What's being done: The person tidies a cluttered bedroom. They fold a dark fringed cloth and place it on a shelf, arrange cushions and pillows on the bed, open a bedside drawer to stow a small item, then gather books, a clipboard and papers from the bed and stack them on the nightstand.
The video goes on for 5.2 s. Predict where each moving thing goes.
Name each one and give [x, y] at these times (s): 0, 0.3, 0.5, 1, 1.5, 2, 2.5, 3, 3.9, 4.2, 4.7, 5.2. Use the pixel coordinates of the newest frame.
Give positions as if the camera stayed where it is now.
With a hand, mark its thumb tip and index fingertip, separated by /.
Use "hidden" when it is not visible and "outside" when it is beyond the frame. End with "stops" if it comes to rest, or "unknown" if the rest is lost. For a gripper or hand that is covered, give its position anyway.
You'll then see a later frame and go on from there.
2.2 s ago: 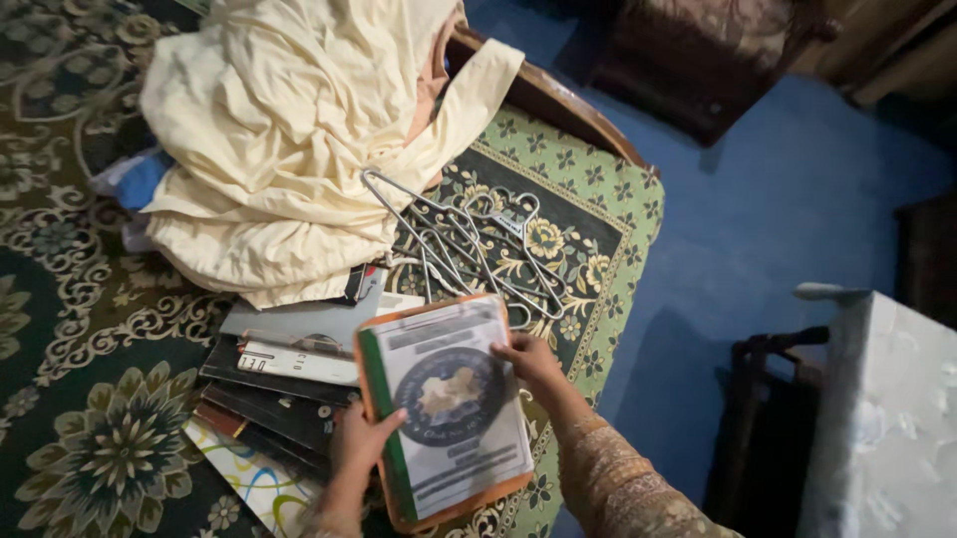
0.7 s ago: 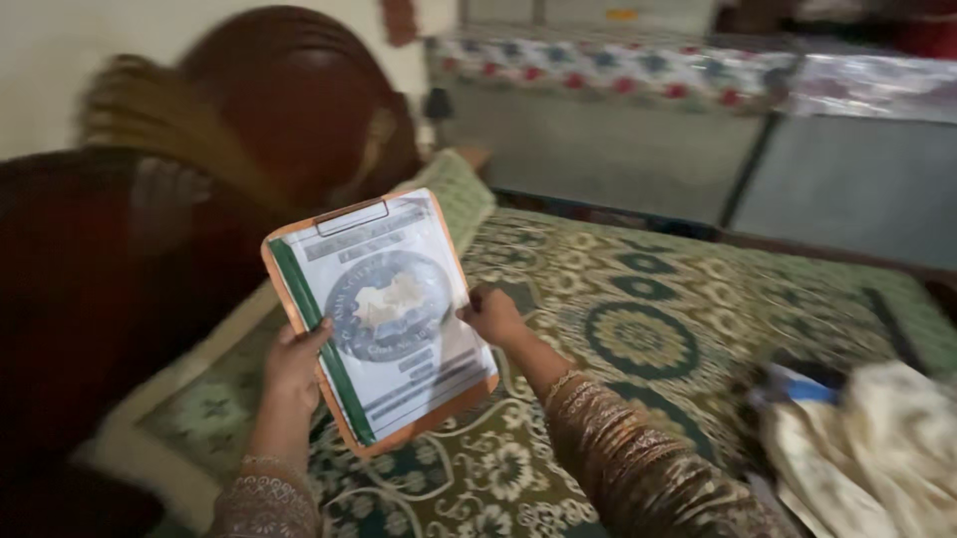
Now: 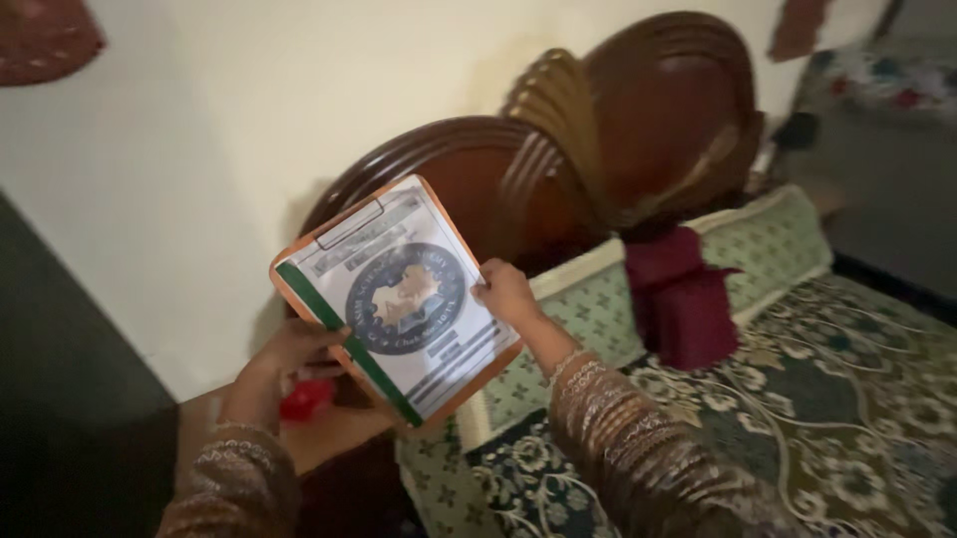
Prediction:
orange clipboard with printed papers: [401, 302] [302, 287] [237, 295] [156, 349] [139, 381] [146, 398] [145, 388] [149, 365] hidden hidden hidden hidden
left hand: [348, 331]/[348, 328] [250, 313]/[249, 319] [198, 331]/[196, 337] [146, 375]/[142, 387] [139, 414]/[128, 433] [145, 439]/[131, 457] [143, 434]/[130, 457] [195, 390]/[154, 396] [317, 290]/[291, 244] [405, 291]/[384, 243] [652, 386]/[650, 328] outside
right hand: [474, 290]/[482, 277] [381, 269]/[389, 253] [328, 280]/[340, 254] [209, 387]/[203, 340] [214, 377]/[204, 334] [218, 377]/[201, 349] [224, 383]/[208, 353] [233, 357]/[210, 328] [326, 294]/[328, 249] [416, 296]/[421, 251] [672, 393]/[692, 341] outside

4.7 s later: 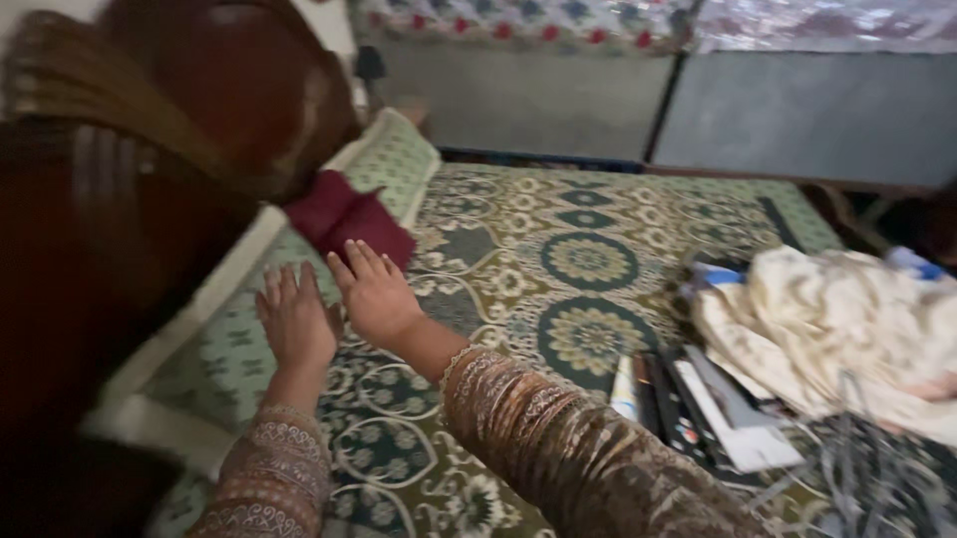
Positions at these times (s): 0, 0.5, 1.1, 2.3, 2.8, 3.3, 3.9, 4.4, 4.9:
maroon and black floral notebook: [649, 398] [649, 398] [649, 398] [649, 398] [649, 395] [566, 367] [550, 427] [513, 386] [513, 386]
black Mujahid notebook with colorful icons: [674, 411] [674, 411] [674, 411] [674, 411] [674, 411] [674, 411] [674, 411] [665, 375] [573, 393]
left hand: [335, 306]/[304, 264] [591, 309]/[588, 269] [668, 355]/[667, 318] [627, 430]/[614, 433] [631, 417]/[620, 416] [527, 352]/[521, 348] [509, 434]/[501, 428] [540, 422]/[538, 425] [536, 435]/[525, 444]
right hand: [345, 300]/[334, 253] [617, 312]/[618, 274] [714, 370]/[733, 339] [675, 428]/[690, 408] [683, 427]/[698, 406] [641, 420]/[661, 401] [656, 444]/[670, 420] [668, 412]/[668, 407] [537, 484]/[530, 465]

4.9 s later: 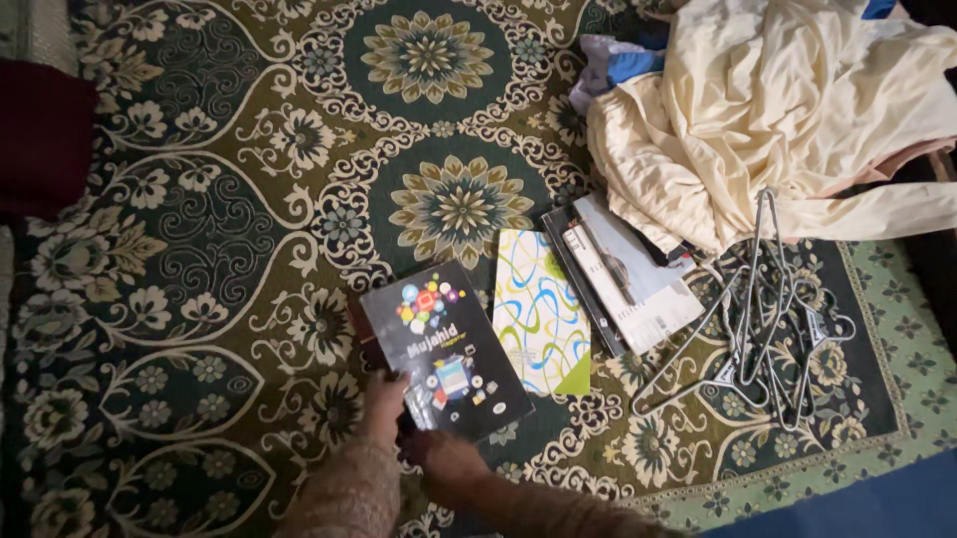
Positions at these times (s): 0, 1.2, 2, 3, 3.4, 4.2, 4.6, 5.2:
maroon and black floral notebook: [363, 329] [363, 329] [363, 329] hidden hidden [385, 275] [370, 321] [72, 534]
black Mujahid notebook with colorful icons: [444, 356] [479, 308] [479, 308] hidden hidden [385, 298] [381, 375] outside
black Mujahid notebook with colorful icons: [585, 287] [579, 258] [486, 290] [432, 354] [438, 352] [401, 333] [400, 373] outside
left hand: [412, 368]/[403, 373] [531, 349]/[518, 313] [469, 295]/[438, 302] [394, 365]/[384, 364] [403, 346]/[404, 337] [364, 362]/[354, 331] [365, 405]/[353, 408] outside
right hand: [423, 477]/[409, 452] [597, 330]/[596, 298] [487, 359]/[488, 336] [481, 360]/[493, 330] [460, 345]/[467, 334] [448, 331]/[455, 309] [452, 350]/[447, 329] [238, 470]/[222, 445]

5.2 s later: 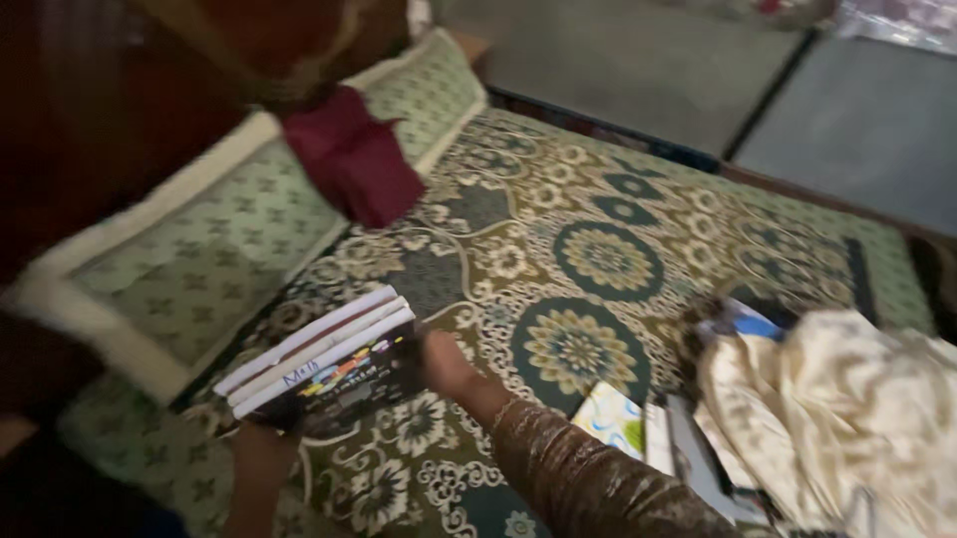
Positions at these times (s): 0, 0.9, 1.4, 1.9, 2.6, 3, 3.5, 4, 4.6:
maroon and black floral notebook: [307, 342] outside outside outside outside outside outside outside outside
black Mujahid notebook with colorful icons: [318, 356] outside outside outside outside outside outside outside outside
black Mujahid notebook with colorful icons: [341, 383] outside outside outside outside outside outside outside outside
left hand: [306, 415]/[290, 401] outside outside outside outside outside outside outside outside
right hand: [396, 362]/[399, 346] outside outside outside outside outside outside outside outside

